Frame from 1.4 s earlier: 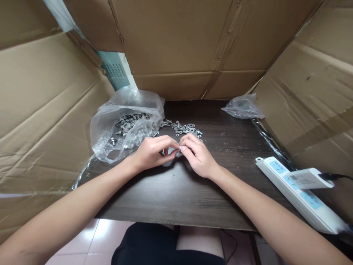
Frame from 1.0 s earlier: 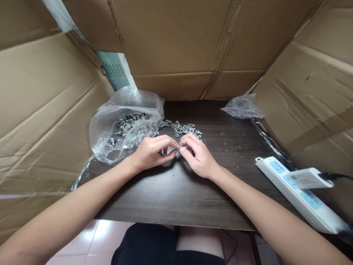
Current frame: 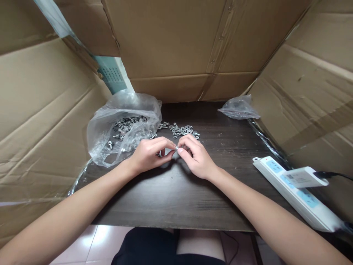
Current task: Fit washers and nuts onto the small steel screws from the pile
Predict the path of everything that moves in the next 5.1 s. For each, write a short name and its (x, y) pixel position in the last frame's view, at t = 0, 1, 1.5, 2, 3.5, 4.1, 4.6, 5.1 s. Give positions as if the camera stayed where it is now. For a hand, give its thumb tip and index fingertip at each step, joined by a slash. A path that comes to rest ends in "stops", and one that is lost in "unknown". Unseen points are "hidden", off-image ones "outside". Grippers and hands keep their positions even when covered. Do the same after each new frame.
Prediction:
small steel screw with washers and nut: (176, 149) (176, 149) (177, 147) (175, 147) (152, 138) (154, 130) (140, 128) hidden
left hand: (173, 152)/(175, 151) (173, 151)/(175, 150) (174, 149)/(177, 147) (172, 148)/(171, 145) (155, 138)/(155, 136) (153, 134)/(151, 132) (139, 131)/(137, 130) (126, 128)/(122, 129)
right hand: (179, 149)/(179, 153) (178, 149)/(178, 153) (179, 148)/(178, 152) (180, 147)/(179, 152) (183, 145)/(181, 143) stops

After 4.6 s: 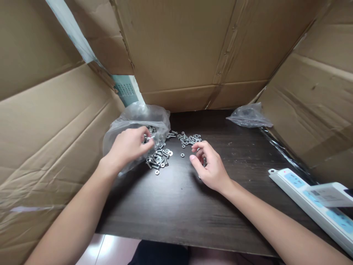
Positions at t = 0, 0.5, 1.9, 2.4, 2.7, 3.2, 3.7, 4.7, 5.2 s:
small steel screw: hidden hidden hidden hidden (174, 156) (174, 156) (184, 158) (179, 150) (175, 152)
left hand: (149, 141)/(148, 140) (137, 138)/(134, 138) (169, 153)/(168, 151) (171, 151)/(175, 149) (170, 158)/(181, 152) (173, 157)/(178, 153) (181, 163)/(185, 156) (177, 154)/(181, 146) (175, 153)/(180, 145)
right hand: (193, 157)/(192, 151) (191, 159)/(191, 152) (174, 175)/(167, 161) (184, 167)/(177, 161) (191, 173)/(185, 169) (191, 174)/(188, 173) (191, 156)/(189, 156) (189, 160)/(182, 152) (186, 165)/(181, 166)

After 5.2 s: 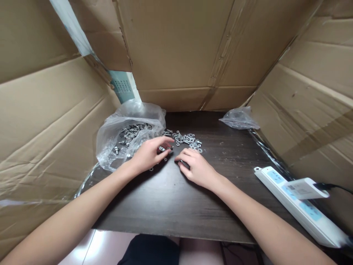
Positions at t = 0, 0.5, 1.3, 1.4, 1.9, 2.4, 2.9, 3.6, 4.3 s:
small steel screw: (170, 149) (176, 152) (174, 156) stops
left hand: (170, 150)/(175, 143) (174, 151)/(176, 144) (173, 158)/(178, 155) stops
right hand: (180, 162)/(175, 163) (183, 155)/(179, 155) (192, 164)/(190, 164) (190, 166)/(192, 165) (192, 166)/(191, 165) (194, 168)/(192, 166) (194, 167)/(187, 161) (194, 165)/(192, 165) (193, 165)/(191, 164)

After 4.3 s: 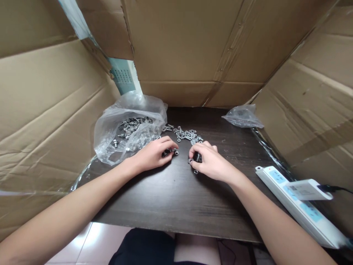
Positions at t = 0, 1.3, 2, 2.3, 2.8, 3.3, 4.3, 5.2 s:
small steel screw: (174, 151) (180, 150) (181, 151) (181, 148) (176, 143) (179, 149) (181, 153) (177, 146)
flat steel washer: (189, 160) (183, 151) (183, 151) (180, 148) (174, 144) (178, 150) (179, 153) (174, 147)
small steel lock washer: (176, 153) (176, 153) (176, 153) (176, 153) (179, 151) (182, 148) (183, 151) (179, 146)
left hand: (172, 153)/(178, 150) (177, 153)/(182, 146) (179, 154)/(183, 149) (177, 150)/(181, 144) (175, 146)/(177, 142) (177, 151)/(181, 148) (179, 155)/(186, 140) (174, 148)/(178, 136)
right hand: (194, 161)/(192, 160) (182, 152)/(184, 149) (182, 152)/(183, 149) (185, 151)/(183, 147) (179, 159)/(176, 158) (187, 149)/(183, 148) (186, 149)/(182, 148) (181, 156)/(179, 152)

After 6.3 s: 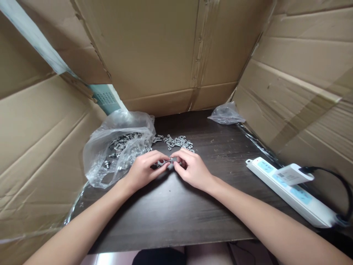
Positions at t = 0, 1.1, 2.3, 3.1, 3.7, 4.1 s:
right hand: (175, 162)/(170, 160) (173, 160)/(181, 171) (174, 159)/(178, 169) (173, 162)/(175, 166) stops

